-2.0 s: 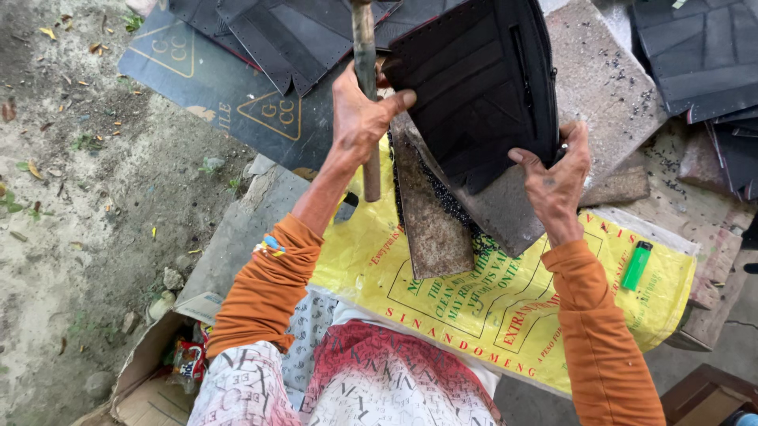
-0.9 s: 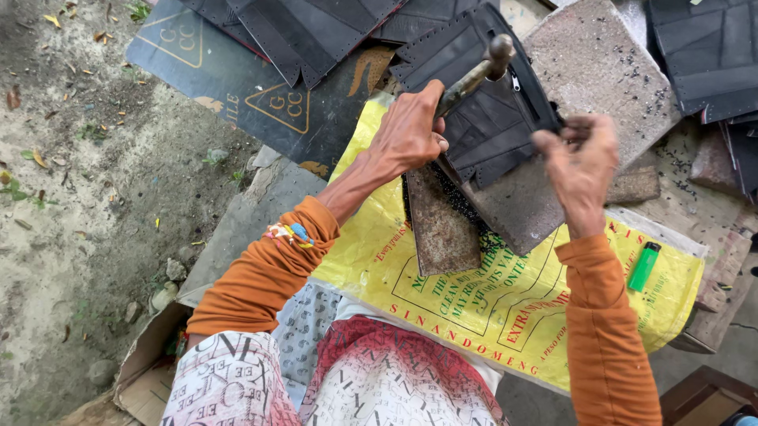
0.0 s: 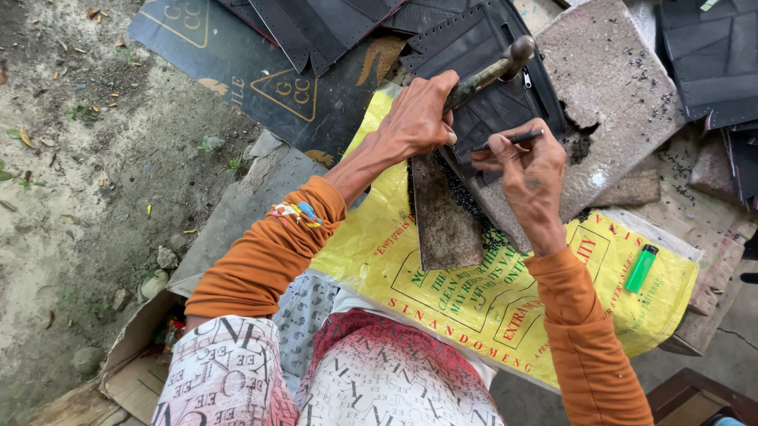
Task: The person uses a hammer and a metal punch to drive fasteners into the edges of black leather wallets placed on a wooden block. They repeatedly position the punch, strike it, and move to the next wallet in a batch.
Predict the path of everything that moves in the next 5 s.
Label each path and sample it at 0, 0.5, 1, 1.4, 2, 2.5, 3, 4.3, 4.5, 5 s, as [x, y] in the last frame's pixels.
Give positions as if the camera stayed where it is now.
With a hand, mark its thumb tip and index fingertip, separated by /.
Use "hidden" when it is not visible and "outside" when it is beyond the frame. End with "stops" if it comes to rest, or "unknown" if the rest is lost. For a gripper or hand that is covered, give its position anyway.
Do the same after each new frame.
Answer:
ball-peen hammer with wooden handle: [468, 88] [456, 83] [395, 95] [463, 101] [465, 131] [414, 139] [411, 133] [492, 127] [518, 94] [462, 119]
thin dark metal punch: [508, 141] [491, 137] [489, 136] [481, 137] [491, 140] [498, 136] [497, 150] [496, 147] [493, 146] [490, 150]
left hand: [451, 133]/[444, 102] [465, 119]/[442, 100] [419, 124]/[383, 121] [462, 132]/[442, 117] [469, 146]/[438, 135] [409, 156]/[388, 146] [407, 151]/[383, 140] [504, 143]/[464, 130] [518, 124]/[477, 109] [565, 96]/[546, 57]
right hand: [497, 134]/[504, 141] [479, 131]/[487, 141] [476, 131]/[484, 138] [469, 134]/[476, 140] [466, 136]/[472, 138] [497, 129]/[494, 135] [490, 145]/[490, 155] [480, 142]/[483, 151] [478, 143]/[482, 154] [484, 141]/[488, 158]

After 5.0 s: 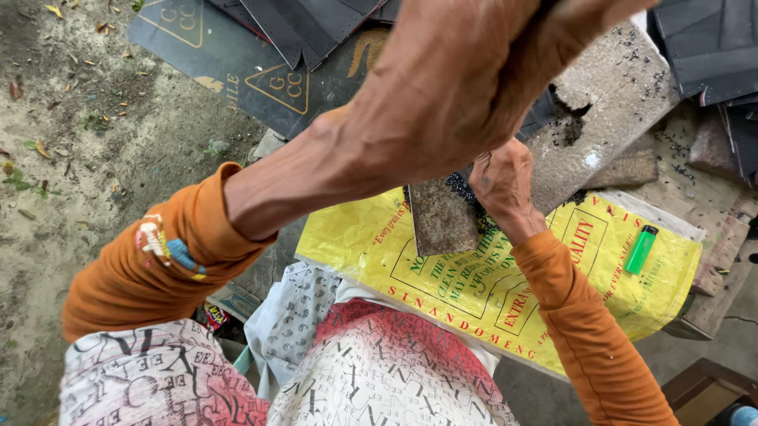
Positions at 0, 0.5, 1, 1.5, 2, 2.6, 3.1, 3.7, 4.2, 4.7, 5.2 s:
ball-peen hammer with wooden handle: [451, 108] [416, 127] [420, 122] [426, 101] [498, 60] [463, 112] [414, 114] [451, 54] [450, 58] [450, 78] [492, 70]
thin dark metal punch: [484, 141] [481, 145] [491, 130] [486, 134] [481, 130] [480, 129] [585, 84] [642, 182] [654, 181] [514, 124] [515, 122]
black leather wallet panel with zipper: [535, 111] [535, 111] [535, 111] [535, 111] [535, 111] [535, 111] [535, 111] [537, 90] [526, 96] [514, 100] [516, 106]
left hand: [541, 74]/[523, 37] [424, 138]/[392, 134] [422, 136]/[392, 132] [436, 113]/[405, 114] [493, 97]/[455, 88] [482, 117]/[456, 90] [429, 144]/[412, 139] [460, 99]/[438, 68] [452, 93]/[435, 66] [434, 101]/[435, 86] [475, 96]/[474, 73]
right hand: [479, 131]/[484, 149] [463, 142]/[477, 147] [485, 126]/[483, 134] [477, 127]/[476, 137] [468, 126]/[475, 138] [470, 126]/[472, 136] [567, 72]/[562, 85] [654, 172]/[644, 174] [652, 166]/[644, 173] [516, 111]/[507, 120] [515, 114]/[510, 120]

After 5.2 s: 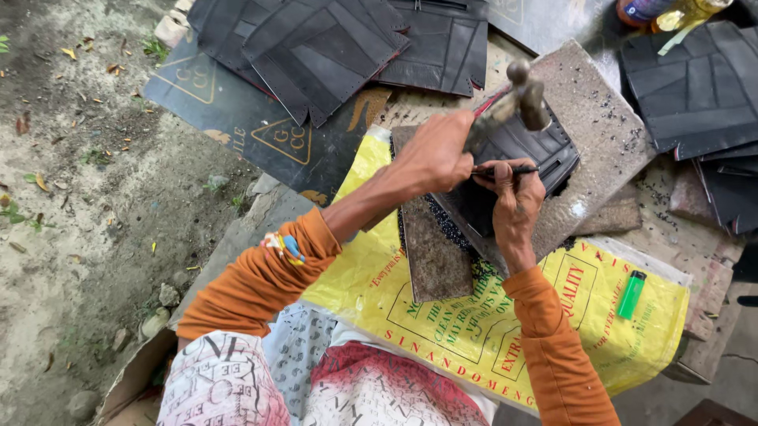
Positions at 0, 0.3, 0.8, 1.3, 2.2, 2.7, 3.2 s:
ball-peen hammer with wooden handle: [480, 128] [453, 110] [459, 101] [458, 105] [356, 164] [405, 133] [466, 67]
thin dark metal punch: [503, 172] [508, 169] [521, 164] [476, 164] [456, 150] [455, 149] hidden
left hand: [465, 150]/[464, 130] [462, 152]/[447, 124] [464, 148]/[455, 120] [457, 132]/[448, 115] [373, 182]/[346, 185] [415, 152]/[396, 148] [467, 118]/[440, 98]
right hand: [503, 165]/[499, 169] [507, 162]/[504, 167] [526, 156]/[520, 159] [470, 157]/[467, 160] [451, 147]/[450, 153] [445, 145]/[450, 151] [447, 145]/[450, 147]

